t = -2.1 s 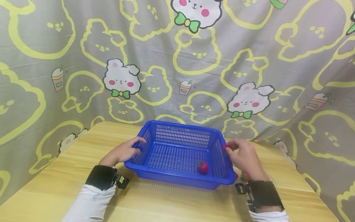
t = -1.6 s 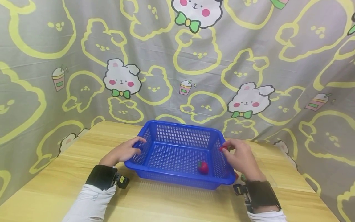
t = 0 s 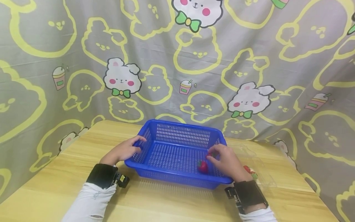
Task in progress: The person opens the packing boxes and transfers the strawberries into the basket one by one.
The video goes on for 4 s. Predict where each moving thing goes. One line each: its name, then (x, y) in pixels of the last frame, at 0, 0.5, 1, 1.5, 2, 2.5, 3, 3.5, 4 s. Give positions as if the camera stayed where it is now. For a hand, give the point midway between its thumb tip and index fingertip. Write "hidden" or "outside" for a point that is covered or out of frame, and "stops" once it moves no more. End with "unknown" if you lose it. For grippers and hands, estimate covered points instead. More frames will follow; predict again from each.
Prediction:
red strawberry: (211, 155) (200, 169) stops
right hand: (209, 157) (210, 155) (214, 152) (227, 148) (239, 154) (245, 163) (244, 167) stops

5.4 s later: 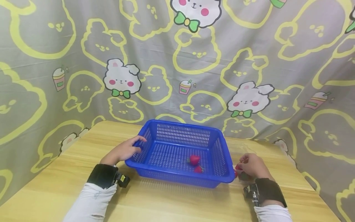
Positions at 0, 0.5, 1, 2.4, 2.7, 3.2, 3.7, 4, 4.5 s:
red strawberry: (239, 167) (238, 166) (238, 165) (238, 162) (237, 161) (238, 160) stops
right hand: (241, 165) (241, 164) (241, 164) (241, 161) (241, 160) (241, 160) (241, 159) stops

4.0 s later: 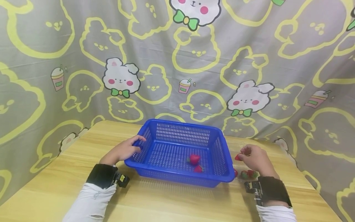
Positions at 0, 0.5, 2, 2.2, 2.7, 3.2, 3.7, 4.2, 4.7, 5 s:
red strawberry: (239, 157) (238, 157) (238, 155) (238, 154) (237, 153) (237, 153) (236, 151) (235, 150) stops
right hand: (242, 157) (241, 156) (241, 154) (241, 153) (240, 152) (240, 152) (238, 150) (239, 148) (237, 147) (235, 147)

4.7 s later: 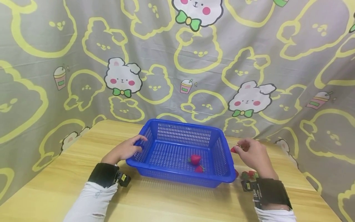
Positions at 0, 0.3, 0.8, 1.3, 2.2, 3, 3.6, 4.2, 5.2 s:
red strawberry: (234, 150) (233, 150) (230, 149) (227, 150) (220, 150) (216, 154) (214, 156) (214, 163) (214, 163)
right hand: (238, 147) (236, 148) (233, 147) (230, 147) (223, 150) (215, 153) (213, 155) (218, 150) (249, 170)

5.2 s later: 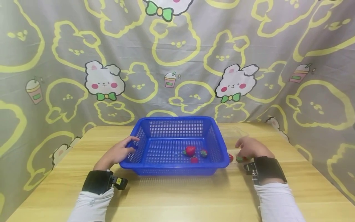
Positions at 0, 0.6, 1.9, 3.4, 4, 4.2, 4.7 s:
red strawberry: (240, 158) (238, 157) (235, 154) (235, 144) (235, 142) stops
right hand: (240, 154) (241, 159) (235, 159) (233, 146) (232, 143) (232, 142) (231, 139)

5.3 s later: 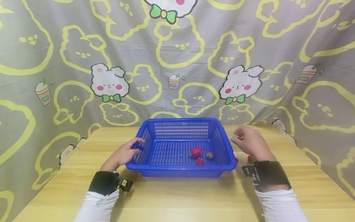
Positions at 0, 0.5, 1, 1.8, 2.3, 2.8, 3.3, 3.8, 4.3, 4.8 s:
red strawberry: (237, 136) (234, 135) (231, 135) (224, 138) (220, 141) (217, 143) (214, 148) (212, 161) stops
right hand: (235, 138) (232, 136) (227, 136) (219, 140) (216, 142) (213, 145) (211, 151) (210, 153) (212, 147) (218, 143)

